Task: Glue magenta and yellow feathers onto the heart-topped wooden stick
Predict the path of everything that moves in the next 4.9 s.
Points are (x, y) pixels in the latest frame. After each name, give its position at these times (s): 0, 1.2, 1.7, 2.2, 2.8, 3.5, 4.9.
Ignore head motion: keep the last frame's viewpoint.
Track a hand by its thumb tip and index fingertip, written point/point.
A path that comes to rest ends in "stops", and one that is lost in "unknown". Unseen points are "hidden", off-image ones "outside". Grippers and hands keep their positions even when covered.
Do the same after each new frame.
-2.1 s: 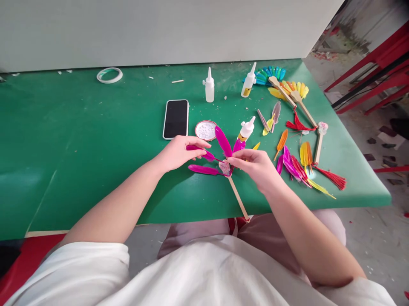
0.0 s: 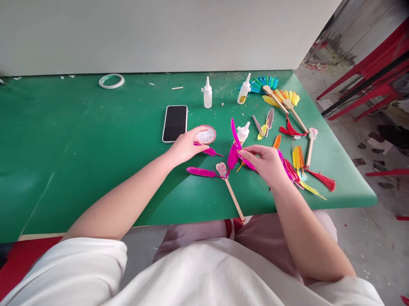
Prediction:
magenta feather: (236, 136) (203, 165) (203, 166) stops
magenta feather: (249, 163) (249, 163) (249, 163) (249, 163) (242, 157) (212, 160) (204, 163)
left hand: (209, 148)/(209, 129) (209, 163)/(209, 150) (209, 165)/(210, 152) (208, 166)/(209, 155) (200, 151)/(202, 147) (197, 147)/(199, 145) (198, 158)/(200, 147)
right hand: (241, 151)/(239, 153) (231, 180)/(223, 177) (231, 182)/(222, 177) (231, 181)/(221, 175) (251, 171)/(245, 166) (230, 167)/(231, 169) (233, 175)/(221, 174)

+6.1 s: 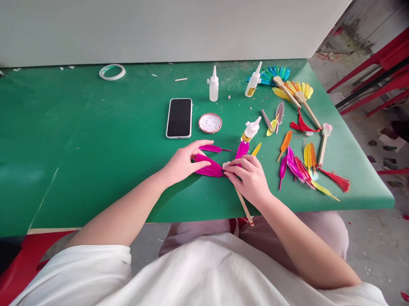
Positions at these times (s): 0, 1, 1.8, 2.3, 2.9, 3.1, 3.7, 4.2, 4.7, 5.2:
white glue bottle with yellow label: (251, 130) (251, 130) (251, 130) (253, 133) (264, 138) (260, 138) (251, 135) (253, 137) (255, 133) (265, 132)
magenta feather: (208, 167) (212, 165) (209, 186) (208, 185) (209, 188) stops
magenta feather: (207, 161) (197, 138) (205, 137) stops
left hand: (211, 163)/(213, 142) (196, 134)/(192, 123) (220, 170)/(232, 168) (218, 166)/(230, 166) (219, 168)/(229, 167) (220, 166)/(229, 165) (221, 167)/(229, 165) stops
right hand: (228, 172)/(224, 169) (234, 171)/(231, 170) (245, 139)/(252, 127) (251, 128)/(253, 126) (275, 111)/(260, 123) (298, 105)/(254, 121) (260, 121)/(246, 118) (268, 116)/(245, 117) (248, 132)/(245, 121) (260, 123)/(253, 119)

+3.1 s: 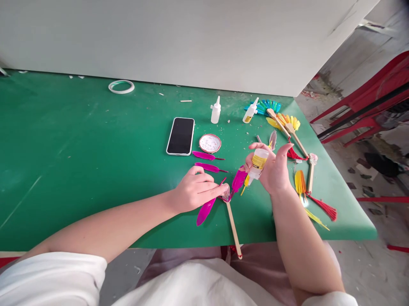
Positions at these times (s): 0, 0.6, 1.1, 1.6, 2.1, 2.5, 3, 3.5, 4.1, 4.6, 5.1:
white glue bottle with yellow label: (258, 164) (250, 161) (252, 163) (253, 160) (263, 161) (260, 165) (251, 167) stops
magenta feather: (206, 211) (206, 211) (206, 210) (206, 211) (207, 213) (209, 219) stops
left hand: (219, 188)/(228, 188) (219, 189)/(228, 188) (219, 189)/(229, 188) (219, 189)/(230, 188) (221, 191)/(229, 190) (225, 196)/(233, 197) (224, 197)/(232, 199) (224, 196)/(231, 198) stops
right hand: (290, 140)/(252, 148) (259, 149)/(246, 145) (265, 146)/(245, 144) (247, 159)/(244, 147) (259, 152)/(252, 147) (275, 149)/(251, 159) (266, 151)/(244, 161) (265, 153)/(243, 161) (265, 151)/(245, 165) (265, 152)/(247, 164) (268, 152)/(245, 164)

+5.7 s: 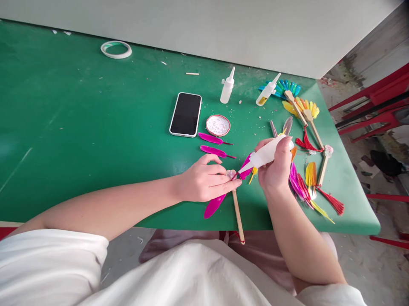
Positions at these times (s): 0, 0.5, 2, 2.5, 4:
white glue bottle with yellow label: (267, 153) (266, 154) (271, 163) (271, 169) (277, 175)
right hand: (291, 138)/(258, 151) (291, 138)/(258, 151) (284, 163)/(258, 159) (278, 177)/(257, 164) (283, 186)/(259, 167)

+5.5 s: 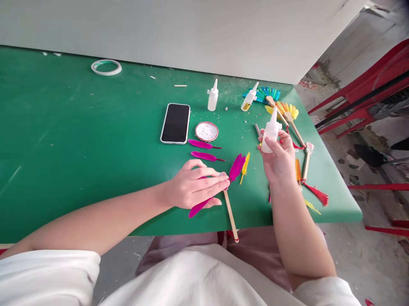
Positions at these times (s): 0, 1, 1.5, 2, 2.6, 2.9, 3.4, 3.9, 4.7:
white glue bottle with yellow label: (270, 133) (268, 158) stops
magenta feather: (200, 206) (210, 159) (206, 170) (205, 174) (205, 175) (206, 175) (210, 172) (214, 167) (205, 170)
left hand: (223, 203)/(228, 187) (207, 160)/(207, 155) (209, 168)/(213, 152) (211, 175)/(214, 141) (210, 175)/(215, 144) (212, 175)/(215, 143) (211, 166)/(213, 144) (206, 161)/(205, 165) (207, 165)/(201, 166)
right hand: (268, 137)/(277, 133) (257, 162)/(270, 155) (298, 174)/(314, 169) (241, 190)/(228, 187) (239, 189)/(226, 187) (227, 190)/(224, 182) (225, 182)/(223, 182) (225, 181)/(223, 184) (243, 185)/(239, 179)

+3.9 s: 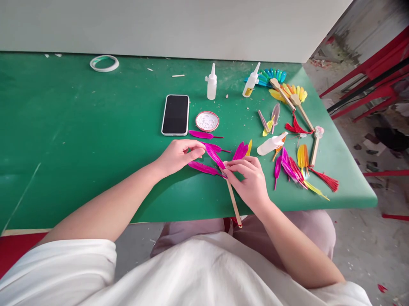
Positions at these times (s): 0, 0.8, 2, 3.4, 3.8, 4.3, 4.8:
magenta feather: (214, 156) (206, 159) (207, 163) (208, 165) (208, 166) (209, 167) (207, 164)
left hand: (206, 150)/(205, 155) (207, 154)/(202, 156) (209, 159)/(202, 160) (211, 164)/(215, 151) (212, 164)/(214, 157) (212, 164)/(213, 162) (207, 152)/(210, 146)
right hand: (226, 169)/(225, 172) (245, 173)/(240, 167) (236, 181)/(225, 176) (240, 178)/(228, 171) (236, 179)/(226, 177) stops

